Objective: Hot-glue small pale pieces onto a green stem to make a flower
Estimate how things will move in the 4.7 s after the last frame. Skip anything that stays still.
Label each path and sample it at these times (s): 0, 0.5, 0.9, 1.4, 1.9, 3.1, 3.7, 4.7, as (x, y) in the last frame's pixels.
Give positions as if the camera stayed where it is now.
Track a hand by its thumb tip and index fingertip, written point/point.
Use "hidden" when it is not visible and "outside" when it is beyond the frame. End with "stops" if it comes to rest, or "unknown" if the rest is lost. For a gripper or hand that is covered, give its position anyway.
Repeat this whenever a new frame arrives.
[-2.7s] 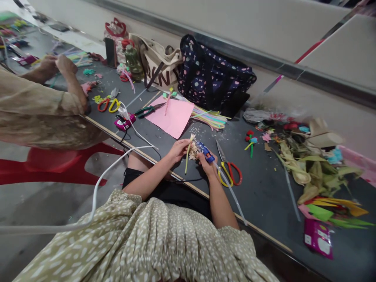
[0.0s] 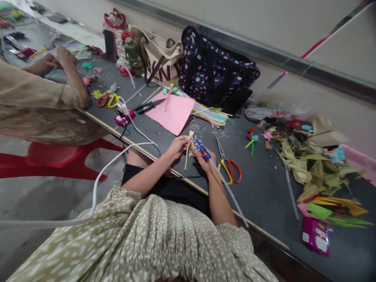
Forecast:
blue hot glue gun: (201, 150) (216, 146) (212, 145) (208, 143) (213, 144) (216, 144) (214, 145) (212, 145)
green stem with pale flower head: (188, 150) (183, 149) (180, 149) (180, 150) (181, 151) (183, 157) (182, 158) (185, 158)
long translucent glue stick: (230, 192) (233, 186) (226, 187) (216, 186) (220, 188) (226, 189) (225, 189) (221, 190)
left hand: (193, 138)/(190, 141) (186, 137)/(185, 138) (185, 140)/(184, 141) (185, 140)/(184, 141) (187, 141)/(186, 142) (195, 147)/(194, 149) (197, 150)/(195, 152) (198, 150)/(196, 152)
right hand: (195, 152)/(195, 150) (205, 147)/(206, 147) stops

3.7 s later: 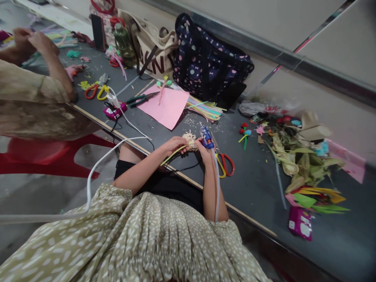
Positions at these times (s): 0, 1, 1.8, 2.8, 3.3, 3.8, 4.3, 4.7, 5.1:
long translucent glue stick: (217, 182) (214, 183) (220, 182) (218, 180) (216, 180) (215, 180) (217, 180) (218, 180) (224, 175)
left hand: (190, 144)/(188, 146) (191, 144)/(190, 146) (187, 137)/(186, 140) (189, 143)/(188, 145) stops
right hand: (197, 141)/(199, 141) (197, 141)/(200, 141) (204, 137)/(204, 138) (197, 139)/(198, 139) stops

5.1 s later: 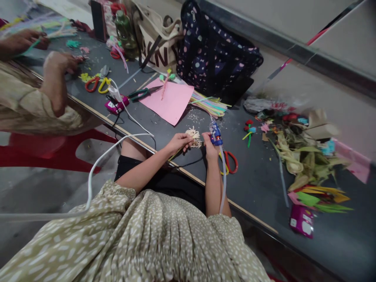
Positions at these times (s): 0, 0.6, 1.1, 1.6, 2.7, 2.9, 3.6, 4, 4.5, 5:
blue hot glue gun: (213, 136) (214, 137) (211, 135) (212, 137) (199, 142) stops
long translucent glue stick: (228, 172) (238, 163) (227, 171) (226, 176) (225, 182) (224, 184) stops
left hand: (196, 138)/(193, 141) (191, 133)/(189, 136) (195, 137)/(192, 142) (194, 137)/(191, 141) (186, 130)/(185, 135) stops

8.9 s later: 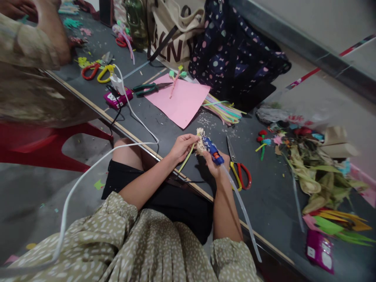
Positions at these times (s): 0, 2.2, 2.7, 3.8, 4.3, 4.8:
blue hot glue gun: (213, 151) hidden (233, 146) (230, 145) (229, 144) (226, 145)
green stem with pale flower head: (191, 150) (191, 151) (193, 152) (186, 157) stops
long translucent glue stick: (244, 209) hidden (247, 200) (244, 205) (240, 205) (237, 204)
left hand: (200, 137)/(197, 141) (200, 138)/(197, 140) (202, 141)/(199, 143) (206, 149)/(201, 152) (207, 150)/(203, 152) (209, 149)/(202, 153)

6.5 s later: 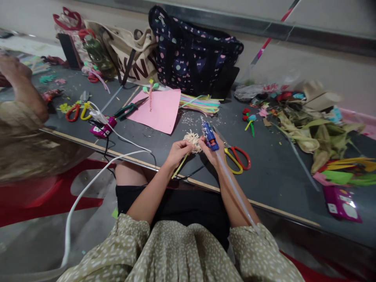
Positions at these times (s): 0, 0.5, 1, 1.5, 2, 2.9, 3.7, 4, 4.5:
blue hot glue gun: (210, 137) (222, 134) (221, 135) (218, 135) (212, 133) (202, 137) (185, 129) (173, 129) (170, 130)
green stem with pale flower head: (183, 159) (187, 157) (182, 150) (179, 148) (190, 156) (186, 155) (173, 151) (166, 152) (162, 151)
long translucent glue stick: (237, 190) (248, 187) (261, 171) (242, 170) (238, 172) (262, 190) (246, 164) (242, 150) (229, 146)
left hand: (196, 146)/(192, 150) (193, 144)/(192, 148) (183, 137)/(184, 142) (183, 138)/(182, 142) (205, 149)/(201, 144) (200, 149)/(196, 146) (185, 142)/(182, 140) (174, 139)/(173, 139) (170, 139)/(171, 139)
right hand: (201, 142)/(202, 140) (209, 134)/(209, 136) (210, 133)/(208, 138) (208, 135)/(207, 136) (210, 138)/(201, 134) (224, 143)/(222, 147) (202, 134)/(204, 133) (190, 125)/(194, 130) (185, 122)/(187, 132)

